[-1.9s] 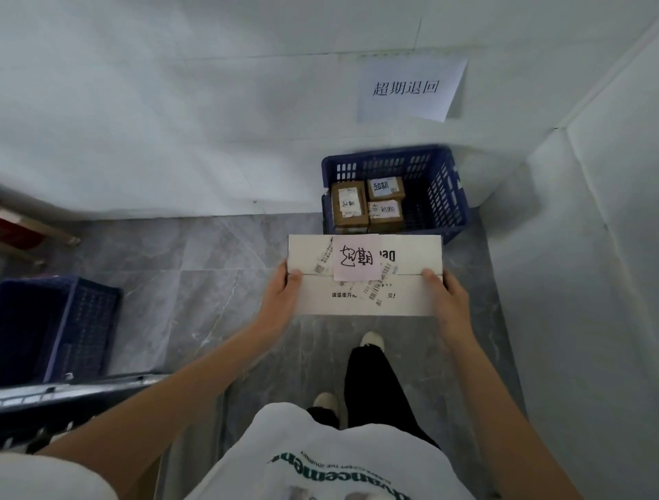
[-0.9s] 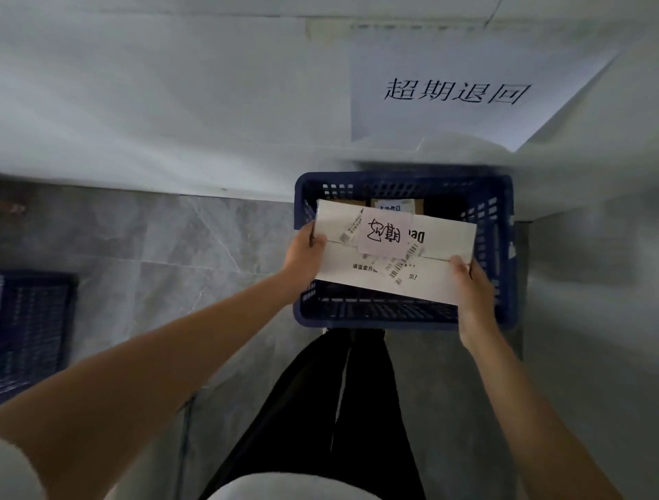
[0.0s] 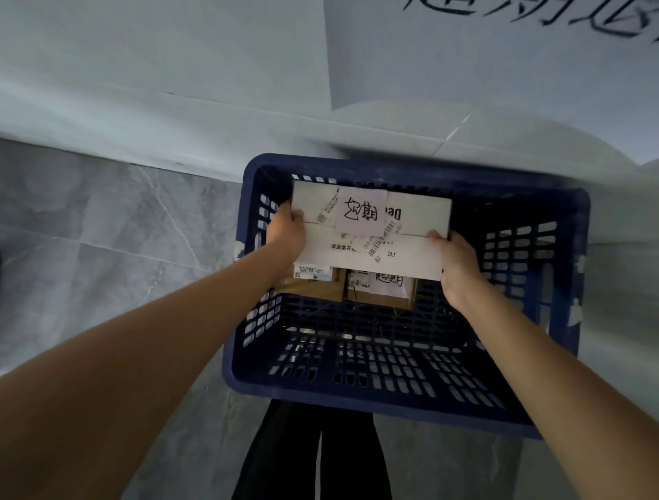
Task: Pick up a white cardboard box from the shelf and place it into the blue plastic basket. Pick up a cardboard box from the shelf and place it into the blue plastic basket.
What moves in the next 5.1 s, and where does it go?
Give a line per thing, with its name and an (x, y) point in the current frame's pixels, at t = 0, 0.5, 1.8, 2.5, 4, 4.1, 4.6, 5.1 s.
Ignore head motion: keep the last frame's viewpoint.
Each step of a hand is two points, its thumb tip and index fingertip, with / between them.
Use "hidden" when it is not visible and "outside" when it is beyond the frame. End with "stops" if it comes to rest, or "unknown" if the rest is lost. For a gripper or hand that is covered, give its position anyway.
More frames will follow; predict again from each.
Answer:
left hand: (295, 208)/(297, 203) (291, 214)/(270, 195) unknown
right hand: (428, 233)/(429, 228) (432, 221)/(450, 208) unknown

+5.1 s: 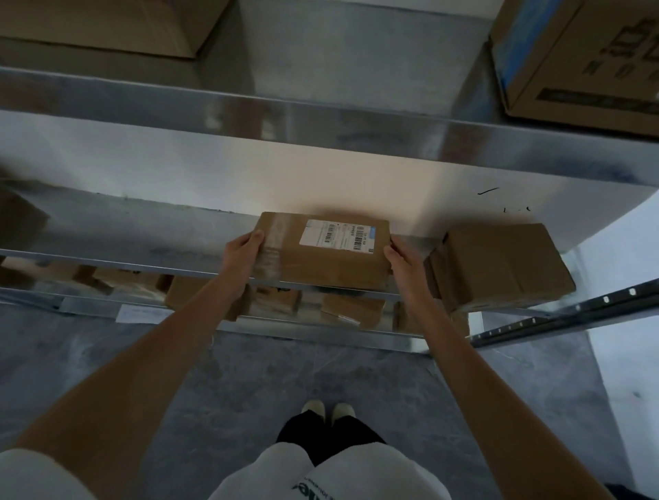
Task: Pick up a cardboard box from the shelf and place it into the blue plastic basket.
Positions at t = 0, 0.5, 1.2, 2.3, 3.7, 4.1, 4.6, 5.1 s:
brown box with barcode label: (322, 248) (304, 247) (304, 247) (304, 247) (304, 247) hidden hidden hidden
brown box with handwritten white note: (505, 266) (505, 266) (497, 263) (535, 278) outside outside outside outside
left hand: (262, 232)/(268, 235) (352, 235)/(356, 227) (460, 258)/(453, 254) (543, 243)/(500, 223) outside outside outside outside
right hand: (385, 249)/(379, 236) (529, 253)/(540, 238) (559, 270)/(546, 265) (589, 289)/(544, 296) outside outside outside outside

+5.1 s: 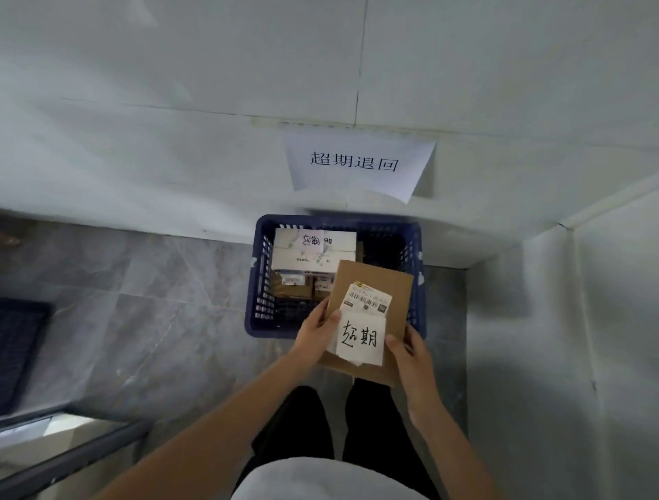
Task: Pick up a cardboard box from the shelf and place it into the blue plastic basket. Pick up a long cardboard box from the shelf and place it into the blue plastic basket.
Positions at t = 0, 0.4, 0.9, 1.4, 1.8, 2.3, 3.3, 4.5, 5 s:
brown box with handwritten white note: (366, 322) (391, 287) (380, 297) (383, 298) (378, 298) (378, 297) hidden hidden hidden
left hand: (340, 310)/(333, 296) (368, 285)/(363, 277) (357, 303)/(360, 299) (362, 306)/(362, 301) (357, 307)/(356, 304) (349, 293)/(347, 298) (276, 94)/(246, 71) unknown
right hand: (387, 335)/(394, 321) (409, 303)/(416, 290) (399, 316)/(406, 301) (402, 313)/(409, 307) (394, 317)/(398, 306) (389, 307)/(394, 297) (275, 64)/(270, 39) unknown

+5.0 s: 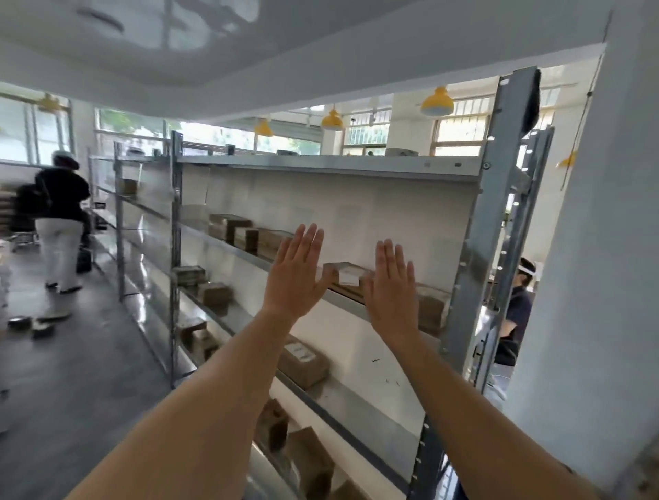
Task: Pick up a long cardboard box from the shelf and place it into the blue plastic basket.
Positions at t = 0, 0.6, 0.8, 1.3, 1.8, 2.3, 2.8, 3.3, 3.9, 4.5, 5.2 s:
left hand: (331, 263)/(317, 233) (232, 235)/(220, 212) (220, 232)/(208, 209) (207, 224)/(194, 205) (185, 224)/(174, 209) (169, 219)/(161, 204) (152, 224)/(146, 212) (159, 238)/(158, 231) (182, 250)/(185, 250) (188, 260)/(188, 266) (187, 256)/(185, 257)
right hand: (365, 271)/(382, 244) (271, 238)/(281, 220) (257, 235)/(266, 217) (235, 231)/(240, 216) (202, 226)/(207, 214) (185, 217)/(190, 206) (171, 224)/(176, 215) (178, 244)/(184, 237) (195, 253)/(202, 249) (191, 267)/(190, 275) (192, 265)/(194, 268)

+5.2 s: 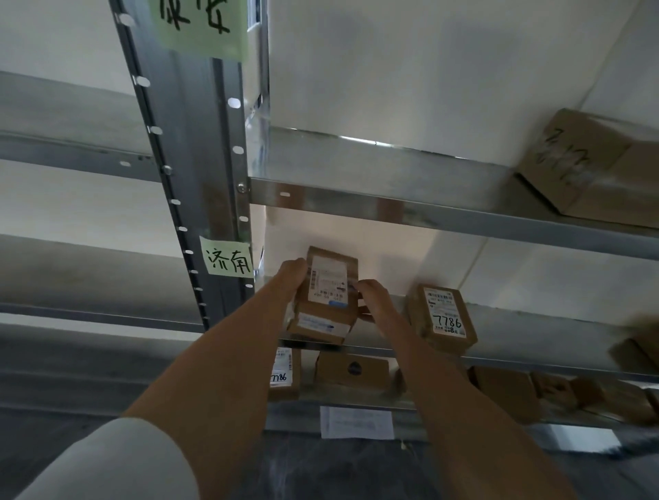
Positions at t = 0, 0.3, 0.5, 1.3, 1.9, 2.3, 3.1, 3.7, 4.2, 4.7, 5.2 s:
taped box with white and blue label: (326, 294) (325, 288) (308, 307) stops
small box marked 7786: (441, 319) (441, 319) (441, 319) (438, 318) (415, 304) (409, 307) (409, 315) stops
left hand: (304, 265)/(312, 273) (306, 267)/(311, 274) (298, 284)/(300, 290) (430, 285)/(429, 298) (396, 291)/(415, 301) (394, 295)/(408, 304) (398, 330)/(381, 319) (355, 412)/(345, 404) (283, 407)/(286, 397) (289, 374)/(273, 364) (281, 373)/(266, 364)
right hand: (351, 283)/(352, 287) (350, 285)/(350, 285) (326, 303)/(324, 298) (466, 302)/(463, 311) (449, 301)/(439, 299) (436, 303)/(430, 300) (439, 334)/(447, 322) (412, 405)/(410, 393) (318, 411)/(324, 398) (302, 385)/(307, 378) (300, 379)/(293, 382)

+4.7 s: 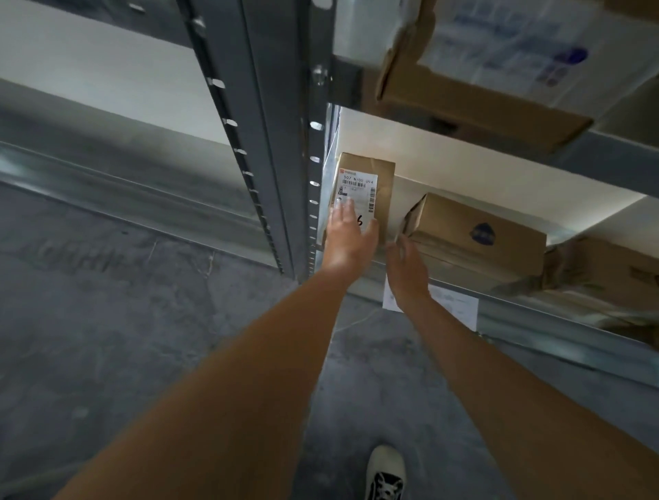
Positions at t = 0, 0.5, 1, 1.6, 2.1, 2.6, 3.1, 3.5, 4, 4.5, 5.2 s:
small box marked 7786 with orange logo: (360, 198) (364, 203) (374, 201) (361, 205) (349, 211) stops
long cardboard box: (476, 239) (476, 239) (476, 239) (476, 239) (470, 237) (485, 245) (480, 261) (490, 264) (568, 305) (651, 394) hidden
left hand: (372, 216)/(345, 194) (356, 213)/(331, 195) (337, 232)/(342, 207) (370, 211)/(346, 190) (424, 217)/(440, 236) (422, 223)/(437, 219) (426, 236)/(438, 239) (483, 239)/(440, 262) (572, 347)/(547, 352) outside unknown
right hand: (391, 240)/(398, 231) (384, 231)/(371, 233) (391, 250)/(401, 219) (391, 250)/(391, 231) (509, 279)/(544, 260) (566, 254)/(591, 245) (565, 257)/(567, 261) (573, 258)/(575, 267) (609, 304)/(621, 321) outside unknown

